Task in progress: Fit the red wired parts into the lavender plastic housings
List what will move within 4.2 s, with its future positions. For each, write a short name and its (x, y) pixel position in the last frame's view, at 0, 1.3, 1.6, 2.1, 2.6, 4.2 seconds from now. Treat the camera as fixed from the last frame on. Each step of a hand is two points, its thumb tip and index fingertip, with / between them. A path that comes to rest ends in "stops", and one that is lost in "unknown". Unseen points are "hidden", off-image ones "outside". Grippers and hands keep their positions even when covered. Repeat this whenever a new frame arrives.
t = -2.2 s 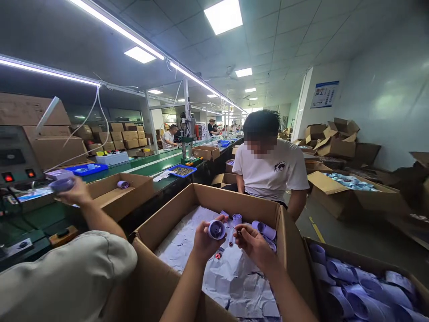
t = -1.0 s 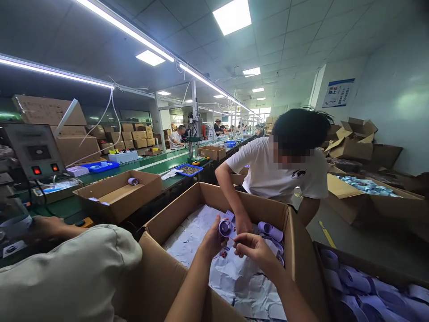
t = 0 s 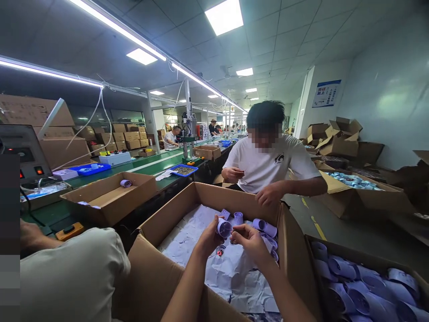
lavender plastic housing: (225, 228) (225, 231) (229, 233) (231, 236) (231, 235) (228, 238)
left hand: (216, 216)/(224, 219) (221, 214)/(227, 222) (225, 216)/(231, 224) (226, 217)/(230, 236) (224, 218)/(229, 236) (229, 221)/(227, 239)
right hand: (233, 232)/(232, 231) (231, 238)/(227, 231) (232, 235)/(227, 232) (235, 238)/(230, 234) (233, 237)/(229, 236) (234, 238)/(229, 240)

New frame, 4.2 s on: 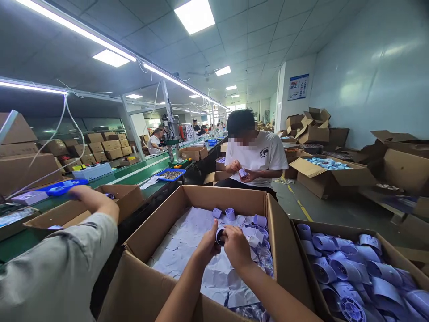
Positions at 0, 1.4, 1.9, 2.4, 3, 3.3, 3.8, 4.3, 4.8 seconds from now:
lavender plastic housing: hidden (262, 214) (255, 209) (217, 204) (220, 237) (212, 233) (208, 234) (207, 235) (204, 220)
small red wired part: hidden hidden hidden (233, 212) (229, 219) (228, 221) (230, 219) (231, 222) (241, 213)
left hand: (219, 220)/(219, 238) (243, 216)/(246, 212) (255, 218)/(259, 211) (220, 214)/(215, 205) (214, 244)/(228, 232) (204, 237)/(220, 226) (200, 240)/(215, 230) (199, 241)/(215, 229) (213, 222)/(204, 215)
right hand: (226, 235)/(222, 238) (261, 230)/(257, 230) unknown

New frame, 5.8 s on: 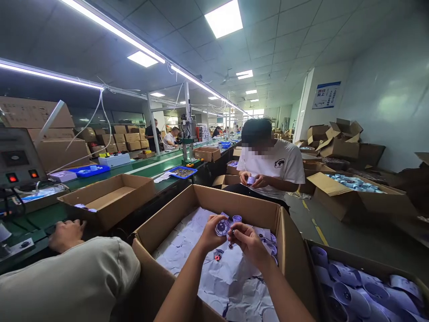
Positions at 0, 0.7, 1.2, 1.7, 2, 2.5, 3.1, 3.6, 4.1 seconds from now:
lavender plastic housing: (222, 228) (223, 227) (228, 229) (228, 232) (231, 235) (231, 238) (226, 234) stops
left hand: (226, 236)/(228, 221) (227, 236)/(228, 221) (228, 238)/(232, 223) (228, 237)/(232, 226) (230, 240)/(236, 229) (225, 247)/(234, 240) (224, 242)/(230, 235) (222, 241)/(229, 234) (221, 241)/(228, 231)
right hand: (235, 231)/(231, 229) (230, 234)/(228, 232) (230, 232)/(229, 230) (231, 230)/(229, 231) (233, 234)/(232, 226) (236, 240)/(229, 232) (228, 239)/(224, 231) (228, 240)/(221, 233) (224, 233)/(223, 233)

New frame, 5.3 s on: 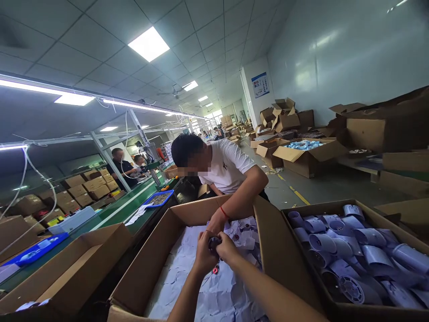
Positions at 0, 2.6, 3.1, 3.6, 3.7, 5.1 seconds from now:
lavender plastic housing: (214, 243) hidden (201, 239) (201, 245) (206, 250) hidden
small red wired part: hidden (220, 238) (212, 224) (207, 224) (208, 225) hidden
left hand: (215, 250)/(216, 241) (226, 255)/(221, 247) (206, 251)/(204, 234) (205, 255)/(203, 236) (208, 265)/(208, 246) (326, 222)/(326, 217)
right hand: (215, 248)/(212, 242) (217, 243)/(221, 241) (210, 225)/(212, 223) (207, 223)/(206, 223) (207, 222)/(207, 222) unknown

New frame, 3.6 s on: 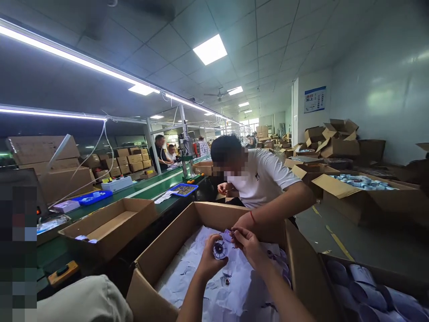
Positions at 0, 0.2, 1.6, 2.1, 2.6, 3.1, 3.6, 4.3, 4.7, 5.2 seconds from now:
small red wired part: (233, 233) (234, 234) hidden (251, 246) (251, 241) (251, 235) (309, 319) outside hidden hidden
lavender plastic housing: (227, 235) (227, 235) (227, 235) (227, 235) (228, 230) (223, 225) outside outside outside outside
left hand: (222, 262)/(223, 242) (221, 273)/(224, 254) (396, 298)/(395, 291) (224, 246)/(226, 244) (230, 242)/(229, 232) (227, 234)/(221, 231) outside outside outside outside

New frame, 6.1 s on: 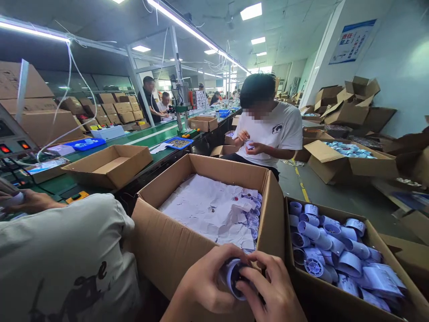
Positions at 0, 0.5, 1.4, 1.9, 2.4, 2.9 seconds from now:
small red wired part: (239, 278) (239, 286) (236, 276) (241, 281) (249, 259) (250, 264)
lavender plastic housing: (236, 277) (238, 286) (235, 280) (242, 285) (249, 259) (252, 264)
left hand: (233, 308)/(245, 269) (231, 310)/(245, 277) (228, 304)/(240, 271) (244, 312)/(253, 272) (250, 263)/(249, 240) (251, 263)/(249, 242)
right hand: (245, 280)/(241, 272) (248, 283)/(237, 280) (243, 282)/(234, 282) (262, 294)/(240, 254) (262, 285)/(250, 250) (264, 286)/(249, 252)

